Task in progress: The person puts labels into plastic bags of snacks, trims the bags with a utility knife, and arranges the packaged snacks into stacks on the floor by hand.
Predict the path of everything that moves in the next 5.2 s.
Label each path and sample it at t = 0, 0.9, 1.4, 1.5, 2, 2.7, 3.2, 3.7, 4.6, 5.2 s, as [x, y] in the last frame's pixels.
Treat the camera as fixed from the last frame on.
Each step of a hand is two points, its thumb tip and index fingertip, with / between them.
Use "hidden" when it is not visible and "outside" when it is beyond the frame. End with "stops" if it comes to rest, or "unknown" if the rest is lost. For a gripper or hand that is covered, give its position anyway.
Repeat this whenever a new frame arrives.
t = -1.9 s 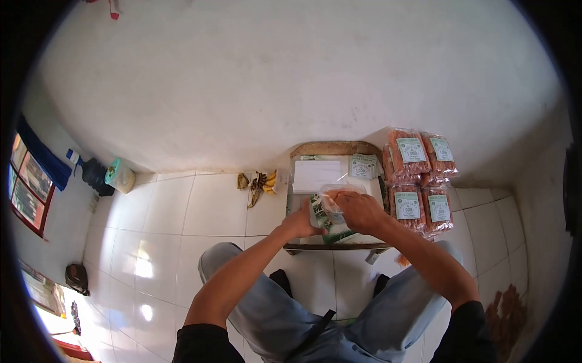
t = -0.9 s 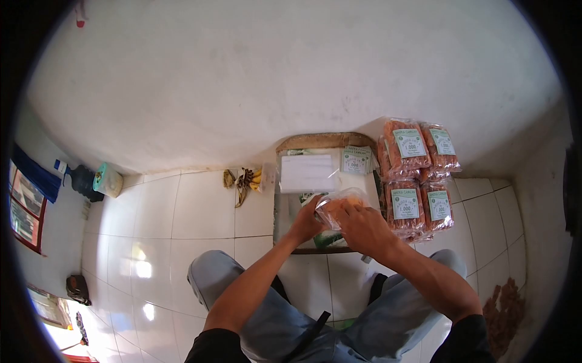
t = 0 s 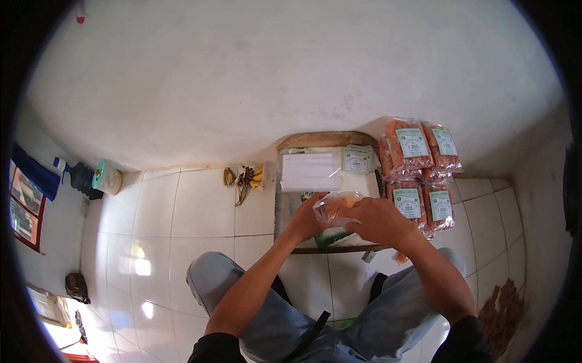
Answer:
left hand: [336, 221]/[326, 197] [338, 224]/[331, 200] [340, 224]/[330, 201] [341, 226]/[328, 201] [341, 229]/[331, 200] [342, 223]/[331, 195] [344, 217]/[334, 196] [345, 216]/[332, 193] [339, 216]/[322, 194] [335, 226]/[308, 193]
right hand: [352, 227]/[349, 218] [335, 214]/[338, 206] [371, 190]/[375, 179] [375, 181]/[379, 172] [342, 218]/[343, 208] [361, 218]/[360, 208] [345, 195]/[358, 188] [334, 194]/[337, 188] [362, 193]/[364, 189] [348, 191]/[355, 177]

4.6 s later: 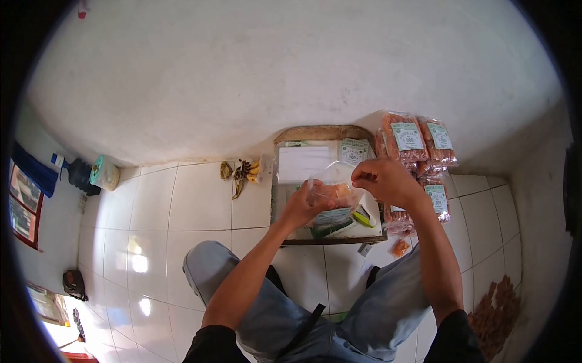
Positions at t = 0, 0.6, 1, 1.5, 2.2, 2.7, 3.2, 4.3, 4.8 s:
left hand: [335, 206]/[317, 185] [331, 216]/[304, 184] [327, 224]/[303, 192] [323, 218]/[304, 194] [315, 217]/[315, 197] [317, 217]/[328, 197] [317, 216]/[323, 196] [321, 217]/[324, 195] [322, 216]/[326, 194]
right hand: [356, 181]/[358, 179] [343, 181]/[350, 168] [346, 176]/[348, 173] [363, 163]/[360, 157] [371, 214]/[368, 207] [350, 204]/[353, 191] [343, 217]/[348, 213] [333, 204]/[338, 195] [338, 198]/[348, 196]

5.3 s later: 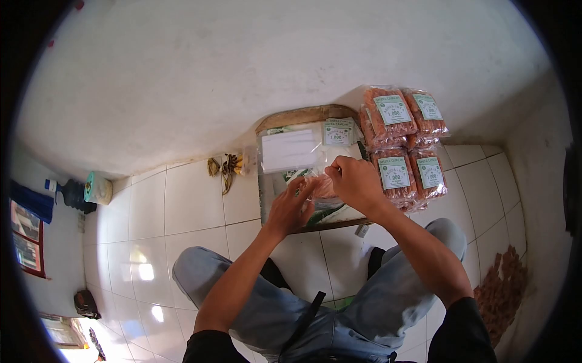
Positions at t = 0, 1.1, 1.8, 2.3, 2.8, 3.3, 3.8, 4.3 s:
left hand: [309, 204]/[317, 180] [316, 203]/[316, 179] [322, 202]/[316, 185] stops
right hand: [328, 172]/[336, 175] [334, 196]/[327, 176] [336, 189]/[334, 182] [334, 184]/[330, 144] [347, 151]/[346, 142] [356, 171]/[361, 167] [376, 185]/[366, 175] [358, 205]/[342, 181]

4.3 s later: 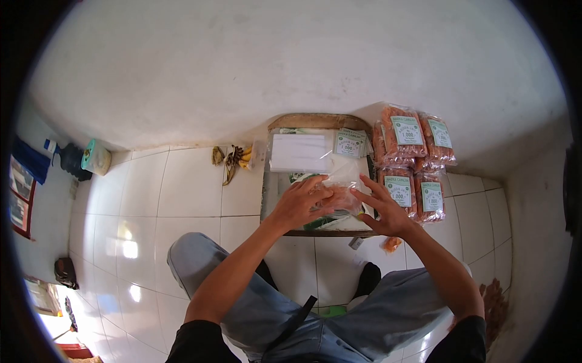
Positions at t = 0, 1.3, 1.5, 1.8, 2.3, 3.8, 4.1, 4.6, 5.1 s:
left hand: [331, 211]/[330, 194] [331, 197]/[329, 187] [331, 194]/[329, 189] [336, 194]/[333, 182] [339, 202]/[341, 195] [338, 205]/[339, 197] [339, 206]/[337, 197] [340, 200]/[338, 194] [337, 201]/[336, 192]
right hand: [363, 217]/[352, 192] [352, 197]/[352, 189] [350, 198]/[350, 192] [351, 195]/[352, 192] [353, 198]/[354, 191] [356, 217]/[344, 200] [349, 213]/[344, 202] [352, 203]/[357, 194] [347, 212]/[348, 197]

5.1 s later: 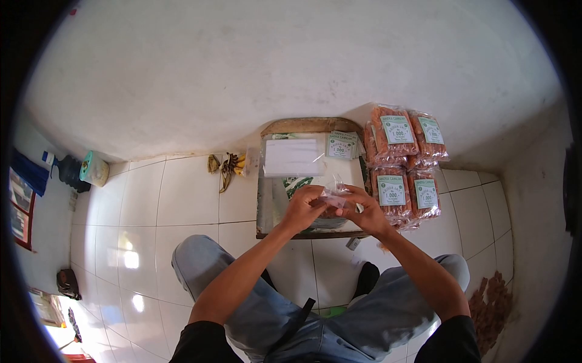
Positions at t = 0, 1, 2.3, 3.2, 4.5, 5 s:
right hand: [339, 213]/[339, 199] [343, 194]/[342, 193] [344, 197]/[343, 192] [340, 199]/[340, 198] [339, 181]/[340, 177] [341, 189]/[341, 187]

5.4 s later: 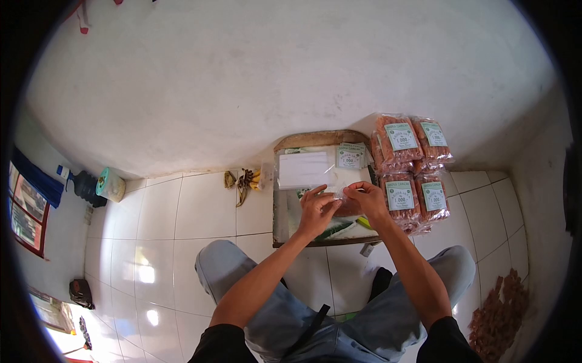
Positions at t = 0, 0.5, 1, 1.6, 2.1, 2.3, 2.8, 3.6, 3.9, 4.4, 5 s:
clear labeled bag of orange snacks: [345, 203] [343, 202] [342, 202] [340, 204] [342, 204] [340, 205] [342, 204] [342, 207] [344, 212] [344, 216] [343, 219]
left hand: [339, 203]/[337, 200] [338, 203]/[335, 200] [338, 202]/[337, 197] [336, 200]/[332, 197] [335, 197]/[330, 194] [332, 197]/[327, 196] [331, 205]/[327, 199] [336, 207]/[338, 202] [338, 212]/[338, 209] [337, 217]/[337, 215] [337, 216]/[335, 215]
right hand: [347, 189]/[348, 189] [340, 194]/[341, 196] [345, 203]/[342, 196] [348, 204]/[346, 194] [353, 204]/[352, 197] [349, 206]/[347, 198] [348, 201]/[351, 198] [347, 208]/[347, 204] [347, 217]/[342, 206] [347, 216]/[342, 210] [348, 221]/[346, 213]

